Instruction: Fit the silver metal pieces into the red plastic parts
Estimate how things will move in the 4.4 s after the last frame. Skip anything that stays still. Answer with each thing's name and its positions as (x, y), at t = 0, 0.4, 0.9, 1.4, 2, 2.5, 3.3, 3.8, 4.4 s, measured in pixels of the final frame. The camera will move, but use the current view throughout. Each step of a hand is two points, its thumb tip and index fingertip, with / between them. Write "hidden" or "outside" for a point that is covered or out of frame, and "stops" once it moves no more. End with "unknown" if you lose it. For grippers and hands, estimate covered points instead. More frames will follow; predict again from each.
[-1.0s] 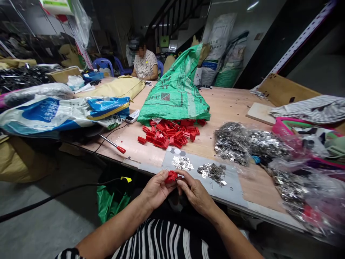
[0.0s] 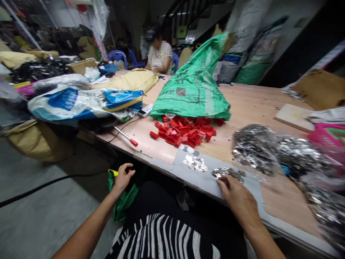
red plastic part: hidden hidden (156, 136) (171, 156) (189, 178) (186, 179) (187, 183) (189, 188) (192, 196)
small yellow-handled screwdriver: hidden hidden hidden (219, 178) (202, 178) (204, 181) (198, 183) (205, 187) (206, 191)
left hand: (135, 170)/(132, 167) (132, 157)/(132, 154) (159, 139)/(156, 129) (172, 162)/(166, 147) (193, 190)/(187, 168) (190, 181)/(183, 170) (190, 187)/(191, 176) (191, 192)/(197, 183) (197, 205)/(196, 192)
right hand: (219, 180)/(220, 182) (219, 181)/(222, 180) (223, 182)/(224, 181) (219, 179)/(219, 178) (199, 176)/(197, 176) (203, 180)/(200, 180) (198, 183)/(193, 184) (194, 184)/(198, 185) (202, 197)/(197, 190)

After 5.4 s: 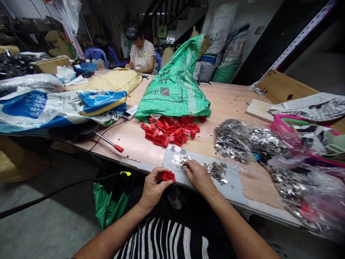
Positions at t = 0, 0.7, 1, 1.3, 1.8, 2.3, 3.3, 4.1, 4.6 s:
red plastic part: (168, 176) (170, 172) (172, 173) (174, 175) (173, 175) (173, 172) (173, 173) (173, 173) (175, 178)
small yellow-handled screwdriver: hidden (182, 168) (182, 176) (184, 180) (187, 175) (180, 178) stops
left hand: (173, 181)/(168, 171) (173, 175)/(171, 162) (173, 174)/(172, 161) (175, 175)/(175, 162) (177, 179)/(175, 165) (176, 177)/(180, 166) (175, 178)/(180, 168) (176, 179)/(178, 169) (172, 171)/(169, 175)
right hand: (186, 168)/(183, 167) (182, 170)/(181, 172) (181, 175)/(180, 178) (183, 180)/(180, 182) (187, 179)/(183, 172) (184, 178)/(179, 177) (184, 177)/(182, 179) (183, 177)/(179, 177) (181, 179)/(175, 169)

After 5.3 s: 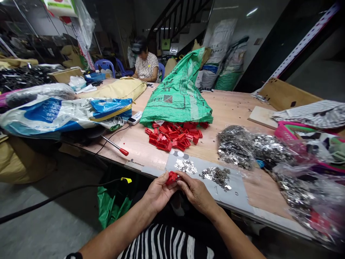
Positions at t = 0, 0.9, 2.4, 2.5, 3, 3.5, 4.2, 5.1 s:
red plastic part: (172, 178) (154, 164) (145, 157) stops
red plastic part: hidden hidden (176, 181) (178, 183) (177, 179) (180, 180) (180, 182) (183, 193)
small yellow-handled screwdriver: (181, 179) (173, 156) hidden hidden (204, 174) (196, 178) (193, 184) (196, 191)
left hand: (168, 171)/(173, 172) (158, 161)/(155, 162) (174, 181)/(173, 175) (175, 182)/(174, 175) (180, 184)/(175, 175) (181, 185)/(181, 175) (181, 186)/(182, 177) (185, 199)/(188, 189)
right hand: (179, 181)/(173, 172) (172, 159)/(168, 155) (212, 177)/(209, 176) (208, 177)/(205, 174) (199, 173)/(199, 175) (189, 177)/(188, 178) (188, 181)/(187, 187) (188, 193)/(188, 186)

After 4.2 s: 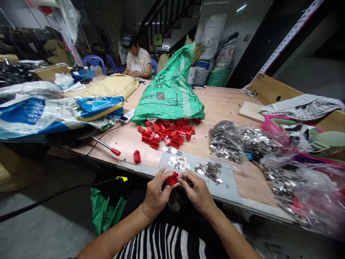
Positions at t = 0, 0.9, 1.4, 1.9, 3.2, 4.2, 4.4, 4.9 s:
red plastic part: (172, 179) (175, 190) (177, 199) (168, 181) (170, 180) (175, 184) (175, 182) (171, 175)
small yellow-handled screwdriver: (185, 180) (188, 187) (188, 189) hidden hidden (188, 187) (187, 183) (180, 181)
left hand: (173, 183)/(174, 173) (178, 195)/(180, 186) (177, 206)/(179, 192) (170, 184)/(166, 177) (174, 183)/(169, 175) (176, 183)/(177, 172) (177, 185)/(175, 171) (175, 182)/(178, 169)
right hand: (180, 178)/(179, 183) (181, 189)/(181, 183) (186, 199)/(179, 192) (188, 165)/(187, 165) (185, 164)/(185, 165) (178, 192)/(179, 191) (183, 186)/(180, 179) (183, 182)/(179, 180)

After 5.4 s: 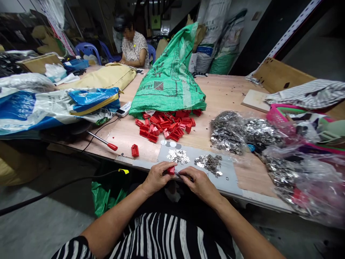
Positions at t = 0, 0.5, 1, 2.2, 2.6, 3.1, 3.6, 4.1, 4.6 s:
red plastic part: (171, 170) (171, 171) (164, 168) (155, 164) (145, 152) stops
small yellow-handled screwdriver: (180, 176) (179, 175) (182, 173) (176, 156) hidden hidden hidden (200, 157) (200, 153)
left hand: (174, 175)/(178, 164) (175, 176)/(178, 165) (169, 168)/(166, 162) (158, 160)/(156, 161) (152, 160)/(145, 149) (170, 171)/(167, 159) (168, 170)/(169, 164) (169, 171)/(170, 163) (170, 172)/(170, 163)
right hand: (182, 175)/(178, 175) (181, 176)/(177, 177) (184, 174)/(178, 166) (177, 157)/(173, 155) (179, 143)/(176, 138) (174, 173)/(171, 172) (203, 164)/(198, 161) (199, 158)/(195, 157) (197, 155)/(196, 153)

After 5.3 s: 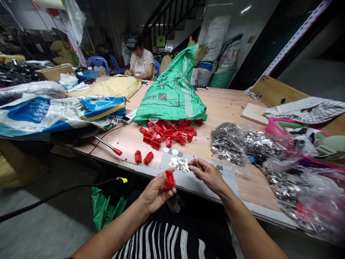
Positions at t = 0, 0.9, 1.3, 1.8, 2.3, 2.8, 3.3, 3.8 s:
red plastic part: (170, 180) (173, 187) (174, 190) (174, 191) (178, 185) (179, 192) (178, 198) (170, 181)
small yellow-handled screwdriver: (197, 163) (182, 181) (183, 184) (185, 180) (192, 183) (192, 191) (194, 194) (190, 170)
left hand: (167, 174)/(173, 170) (171, 177)/(177, 182) (173, 181)/(179, 182) (174, 181)/(179, 177) (175, 180)/(180, 175) (183, 198)/(185, 187) (182, 204)/(182, 193) (174, 185)/(172, 173)
right hand: (190, 166)/(188, 165) (182, 181)/(177, 181) (180, 186)/(177, 190) (179, 186)/(182, 185) (183, 184)/(186, 182) (184, 190)/(184, 183) (186, 198)/(182, 191) (190, 170)/(189, 171)

